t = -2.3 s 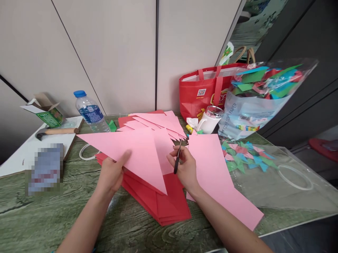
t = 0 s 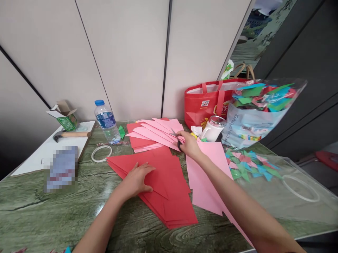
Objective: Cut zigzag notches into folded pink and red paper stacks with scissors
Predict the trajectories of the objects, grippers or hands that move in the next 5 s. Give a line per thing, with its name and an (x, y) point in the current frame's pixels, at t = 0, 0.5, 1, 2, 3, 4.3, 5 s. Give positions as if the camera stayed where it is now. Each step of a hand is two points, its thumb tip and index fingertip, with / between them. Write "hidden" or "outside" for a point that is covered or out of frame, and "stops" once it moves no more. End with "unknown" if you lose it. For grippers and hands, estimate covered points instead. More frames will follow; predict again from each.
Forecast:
black-handled scissors: (178, 141) (168, 177) (158, 192) (178, 170) (180, 171) (165, 183) (165, 183)
pink folded paper triangle: (165, 129) (177, 129) stops
red folded paper triangle: (149, 179) (150, 178) (137, 148) (102, 133) (118, 151) (119, 132) (119, 133)
red paper strip: (178, 188) (179, 203) (167, 152) (146, 126) (166, 136) (160, 133) (160, 133)
left hand: (150, 190)/(156, 169) (152, 166)/(151, 170) (147, 156)/(145, 151) (140, 152)/(138, 156) (160, 165)/(157, 163) (150, 160)/(153, 169) (151, 160)/(153, 168)
right hand: (177, 143)/(175, 138) (169, 176)/(165, 175) (156, 190)/(154, 187) (166, 171)/(173, 165) (167, 171)/(175, 163) (159, 194)/(157, 184) (159, 195)/(157, 185)

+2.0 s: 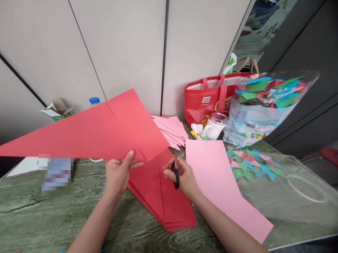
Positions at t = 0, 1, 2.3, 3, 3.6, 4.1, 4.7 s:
black-handled scissors: (176, 171) (179, 172) (163, 185) stops
red folded paper triangle: (92, 134) (111, 152) (112, 132) (112, 132) (112, 133) (112, 134) (113, 136)
red paper strip: (140, 125) (162, 137) (156, 133) stops
left hand: (136, 152)/(135, 156) (157, 166)/(154, 163) (147, 161)/(151, 170) (148, 161)/(151, 170) (148, 161)/(151, 169) (148, 160)/(152, 171) (151, 162)/(152, 169)
right hand: (164, 172)/(171, 166) (165, 172)/(174, 164) (155, 197)/(154, 186) (156, 198)/(154, 186) (156, 199)/(154, 187) (154, 200)/(155, 188) (154, 197)/(156, 189)

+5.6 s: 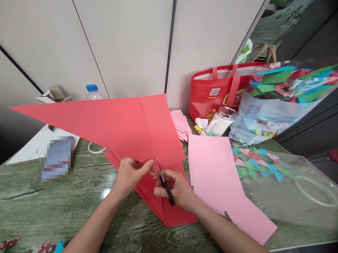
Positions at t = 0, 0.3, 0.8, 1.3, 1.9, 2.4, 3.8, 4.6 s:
red folded paper triangle: (115, 128) (115, 128) (116, 128) (125, 137) (121, 134) (121, 135) (131, 133) (131, 135)
red paper strip: (162, 129) (161, 130) (160, 130) (163, 136) (165, 134) (164, 134) (168, 135) (172, 137)
left hand: (155, 162)/(157, 171) (155, 162)/(156, 170) (155, 161)/(156, 170) (151, 158)/(150, 159) (155, 162)/(155, 169) (155, 162)/(155, 169) (153, 161)/(153, 162) (156, 165)/(155, 164)
right hand: (152, 197)/(155, 181) (152, 194)/(155, 183) (153, 189)/(156, 184) (154, 188)/(155, 183) (153, 194)/(157, 182) (153, 187)/(157, 184) (157, 196)/(152, 174) (153, 194)/(154, 181)

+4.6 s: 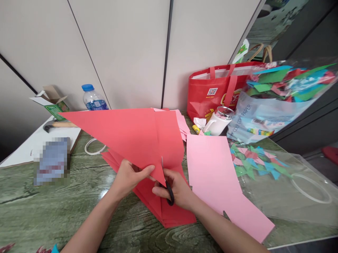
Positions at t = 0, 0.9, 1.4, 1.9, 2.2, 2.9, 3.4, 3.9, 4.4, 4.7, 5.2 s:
red folded paper triangle: (128, 136) (129, 137) (127, 138) (129, 142) (129, 142) (130, 142) (130, 142) (131, 142) (135, 147) stops
red paper strip: (170, 137) (169, 138) (169, 137) (173, 139) (173, 140) (172, 140) (172, 140) (172, 140) (180, 143) stops
left hand: (154, 166)/(154, 165) (155, 166)/(153, 165) (145, 155)/(141, 145) (150, 162)/(143, 149) (150, 162)/(143, 149) (149, 161)/(142, 148) (149, 162)/(141, 147) (146, 157)/(141, 144) (152, 164)/(144, 148) stops
right hand: (151, 196)/(152, 182) (152, 189)/(154, 184) (151, 189)/(157, 187) (151, 191)/(153, 179) (152, 191)/(151, 177) (153, 190)/(156, 182) (155, 187)/(155, 182) (155, 186)/(154, 174) (154, 184)/(154, 167) (154, 185)/(154, 168) (155, 184)/(155, 174)

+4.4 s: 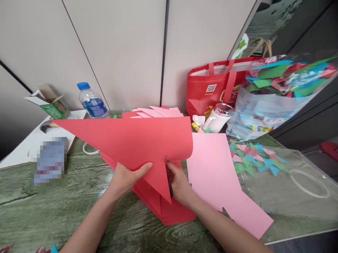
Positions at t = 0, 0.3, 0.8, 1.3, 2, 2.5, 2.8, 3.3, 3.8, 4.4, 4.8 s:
black-handled scissors: (168, 177) (168, 177) (168, 176) (168, 174) (171, 174) (170, 174) (171, 174) (170, 172) (173, 171) stops
red folded paper triangle: (133, 145) (132, 146) (133, 146) (136, 146) (134, 150) (135, 150) (135, 150) (142, 148) (139, 153) stops
red paper strip: (178, 141) (177, 141) (176, 141) (176, 142) (181, 142) (181, 142) (180, 142) (181, 143) (187, 143) stops
left hand: (150, 163)/(142, 147) (150, 163)/(142, 147) (150, 163)/(141, 148) (144, 157)/(140, 144) (148, 162)/(139, 145) (148, 162)/(140, 148) (148, 162)/(139, 146) (140, 154)/(139, 145) (147, 162)/(139, 146) stops
right hand: (153, 182)/(153, 165) (153, 183)/(152, 167) (153, 183)/(154, 173) (153, 180)/(156, 172) (155, 178)/(157, 164) (156, 178)/(159, 169) (156, 178)/(159, 170) (157, 177)/(161, 172) (160, 174)/(162, 161) (161, 174)/(164, 166) (160, 171)/(164, 169)

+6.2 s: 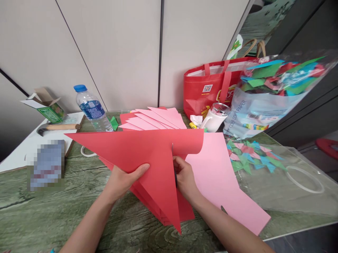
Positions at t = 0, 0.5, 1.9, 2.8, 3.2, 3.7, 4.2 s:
black-handled scissors: (175, 169) (175, 168) (178, 163) (180, 162) (180, 158) (178, 149) (182, 142)
red folded paper triangle: (144, 160) (144, 159) (150, 166) (152, 167) (149, 162) (143, 132) (151, 124)
red paper strip: (187, 142) (188, 142) (192, 144) (191, 144) (169, 160) stops
left hand: (146, 164)/(139, 151) (146, 164)/(138, 151) (149, 168)/(144, 157) (151, 170)/(147, 158) (148, 164)/(143, 151) (137, 151)/(134, 142) (143, 202)/(149, 164)
right hand: (164, 171)/(166, 165) (162, 169)/(165, 165) (167, 166)/(168, 160) (170, 166)/(171, 159) (170, 161)/(173, 161) (169, 149)/(171, 147) (177, 142)/(181, 138)

